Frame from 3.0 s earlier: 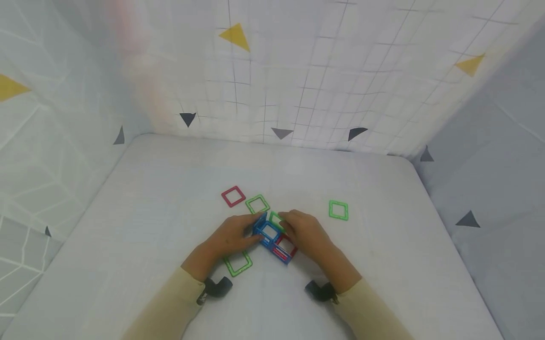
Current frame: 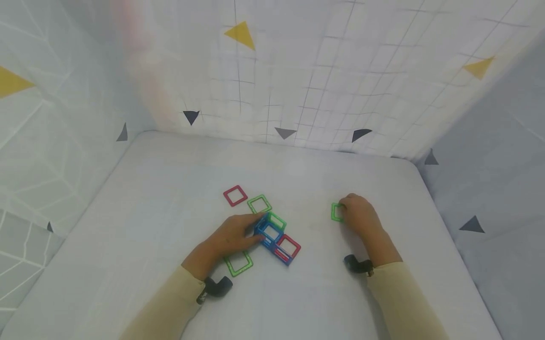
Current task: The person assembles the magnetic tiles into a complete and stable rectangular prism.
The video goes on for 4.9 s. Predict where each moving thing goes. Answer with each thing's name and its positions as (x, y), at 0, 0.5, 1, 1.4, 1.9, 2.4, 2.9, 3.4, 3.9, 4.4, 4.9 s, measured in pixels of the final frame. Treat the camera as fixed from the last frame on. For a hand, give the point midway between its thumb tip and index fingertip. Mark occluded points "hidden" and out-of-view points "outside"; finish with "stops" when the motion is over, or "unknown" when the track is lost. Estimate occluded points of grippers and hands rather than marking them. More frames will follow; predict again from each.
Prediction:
green square magnetic tile: (340, 212) (338, 215) (334, 218) (331, 222) (331, 223) (331, 224) (325, 228) (315, 234) (306, 238) (302, 240) (297, 238)
right hand: (348, 205) (348, 207) (346, 212) (342, 219) (343, 220) (343, 222) (336, 226) (326, 232) (316, 236) (311, 238) (304, 239)

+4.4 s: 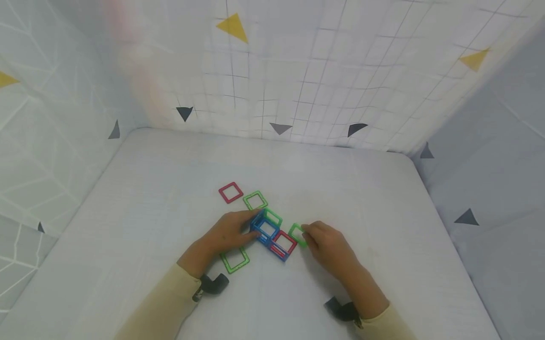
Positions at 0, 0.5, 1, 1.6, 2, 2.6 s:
right hand: (308, 233) (301, 234) (298, 233) (296, 232) (300, 214) (272, 213)

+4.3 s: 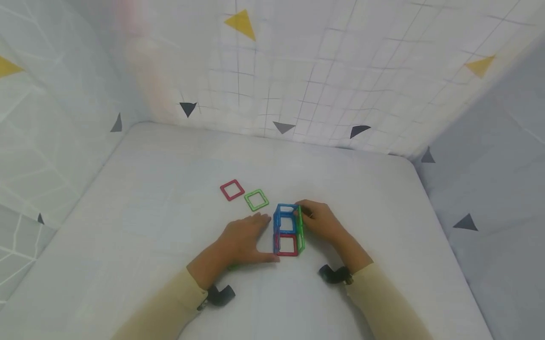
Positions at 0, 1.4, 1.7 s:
green square magnetic tile: (301, 239) (275, 246) (274, 246)
green square magnetic tile: (300, 216) (299, 246) (298, 248)
left hand: (281, 237) (271, 224) (271, 224)
right hand: (299, 210) (311, 251) (311, 252)

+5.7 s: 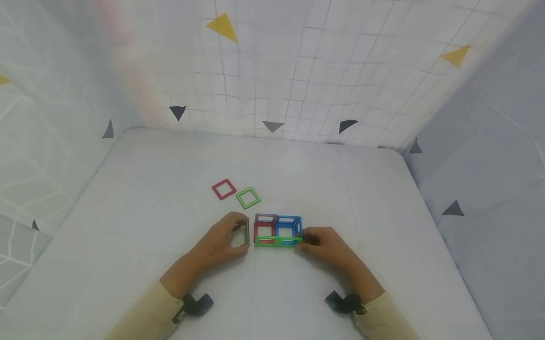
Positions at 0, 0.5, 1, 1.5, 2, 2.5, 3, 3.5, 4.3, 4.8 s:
left hand: (255, 234) (257, 230) (260, 229) (262, 229) (257, 228) (250, 215) (250, 206) stops

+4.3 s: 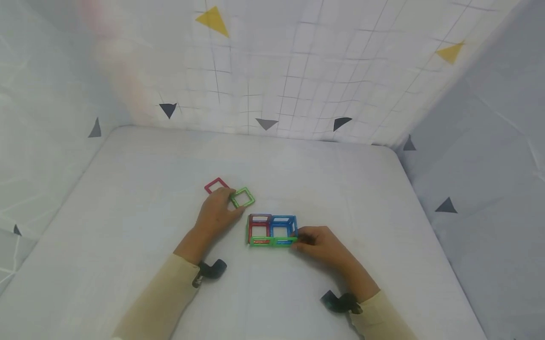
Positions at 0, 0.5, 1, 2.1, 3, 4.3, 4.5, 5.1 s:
lime green square magnetic tile: (243, 198) (245, 201) (248, 200) (253, 208) (258, 218) (260, 226) stops
left hand: (245, 200) (247, 204) (251, 204) (256, 211) (260, 221) (263, 229) (264, 230) (263, 223)

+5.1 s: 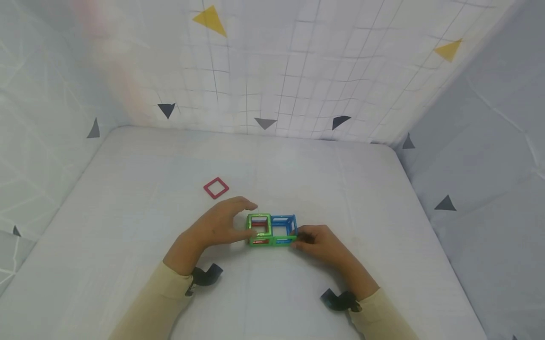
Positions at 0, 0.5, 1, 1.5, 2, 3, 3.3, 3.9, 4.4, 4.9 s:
left hand: (262, 222) (253, 209) (244, 203) (234, 198) (227, 193) (218, 191) (219, 190) (220, 190) stops

